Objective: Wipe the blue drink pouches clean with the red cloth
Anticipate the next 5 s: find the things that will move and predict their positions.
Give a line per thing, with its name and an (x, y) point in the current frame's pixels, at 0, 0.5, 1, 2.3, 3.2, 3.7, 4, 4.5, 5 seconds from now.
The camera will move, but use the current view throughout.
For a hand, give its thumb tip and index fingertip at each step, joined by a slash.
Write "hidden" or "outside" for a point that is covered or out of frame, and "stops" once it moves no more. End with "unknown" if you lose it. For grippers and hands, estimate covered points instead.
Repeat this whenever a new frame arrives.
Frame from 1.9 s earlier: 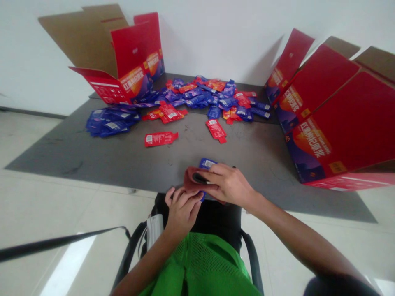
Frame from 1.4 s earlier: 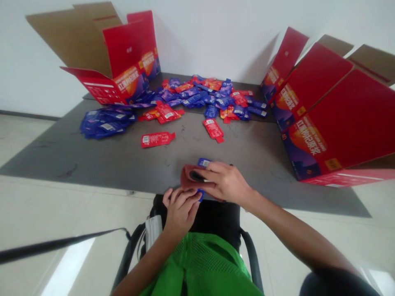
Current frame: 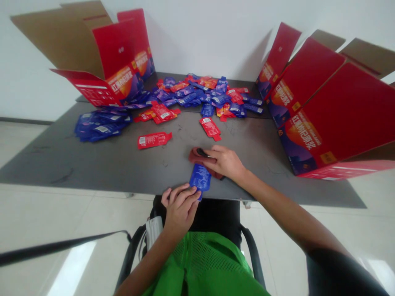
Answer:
dark red cloth: (201, 160) (226, 140) (231, 139) (233, 140) (230, 145) (230, 146) (229, 152) stops
blue drink pouch: (200, 178) (203, 173) (202, 177) (138, 88) hidden hidden hidden hidden hidden
left hand: (197, 198)/(201, 194) (210, 199)/(210, 178) (203, 198)/(205, 187) (124, 69)/(127, 73) unknown
right hand: (203, 162)/(201, 152) (228, 139)/(227, 132) (231, 137)/(230, 135) (233, 135)/(232, 137) (229, 141)/(227, 139) (229, 140)/(225, 137) (225, 146)/(222, 146) (225, 149)/(230, 153) (225, 149)/(228, 151)

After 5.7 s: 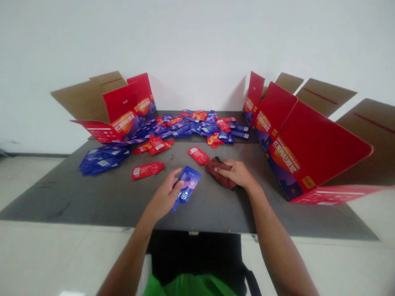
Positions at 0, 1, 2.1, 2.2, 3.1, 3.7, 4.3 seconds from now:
dark red cloth: (220, 173) (220, 171) (183, 204) (190, 188) (180, 205) (189, 177) (187, 175)
blue drink pouch: (187, 184) (190, 198) (189, 192) (188, 203) (190, 190) (190, 199) (190, 197)
left hand: (183, 181)/(183, 170) (181, 231)/(185, 218) (192, 230)/(193, 222) stops
right hand: (216, 169)/(222, 173) (216, 168)/(225, 173) (187, 206)/(183, 195) (190, 190)/(188, 180) (183, 206)/(181, 197) (190, 180)/(188, 171) (189, 177)/(186, 168)

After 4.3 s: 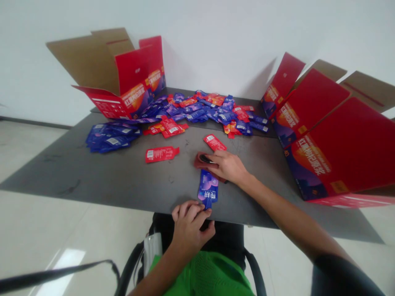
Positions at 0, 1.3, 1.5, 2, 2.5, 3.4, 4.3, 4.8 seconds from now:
dark red cloth: (206, 164) (218, 158) (229, 154) (237, 152) (242, 150) (231, 157) (231, 166) (230, 172)
blue drink pouch: (208, 187) (209, 186) (210, 181) (208, 170) (185, 119) hidden hidden hidden
left hand: (210, 219)/(210, 212) (219, 218)/(211, 214) (225, 200)/(218, 187) (209, 181)/(207, 180) (183, 121)/(180, 122) (164, 103)/(161, 97) (213, 127)/(206, 129) (254, 129)/(250, 124)
right hand: (207, 166)/(204, 157) (219, 156)/(218, 147) (230, 153)/(229, 146) (239, 149)/(237, 144) (244, 146)/(242, 141) (232, 155)/(227, 148) (228, 161)/(223, 158) (227, 171)/(229, 170)

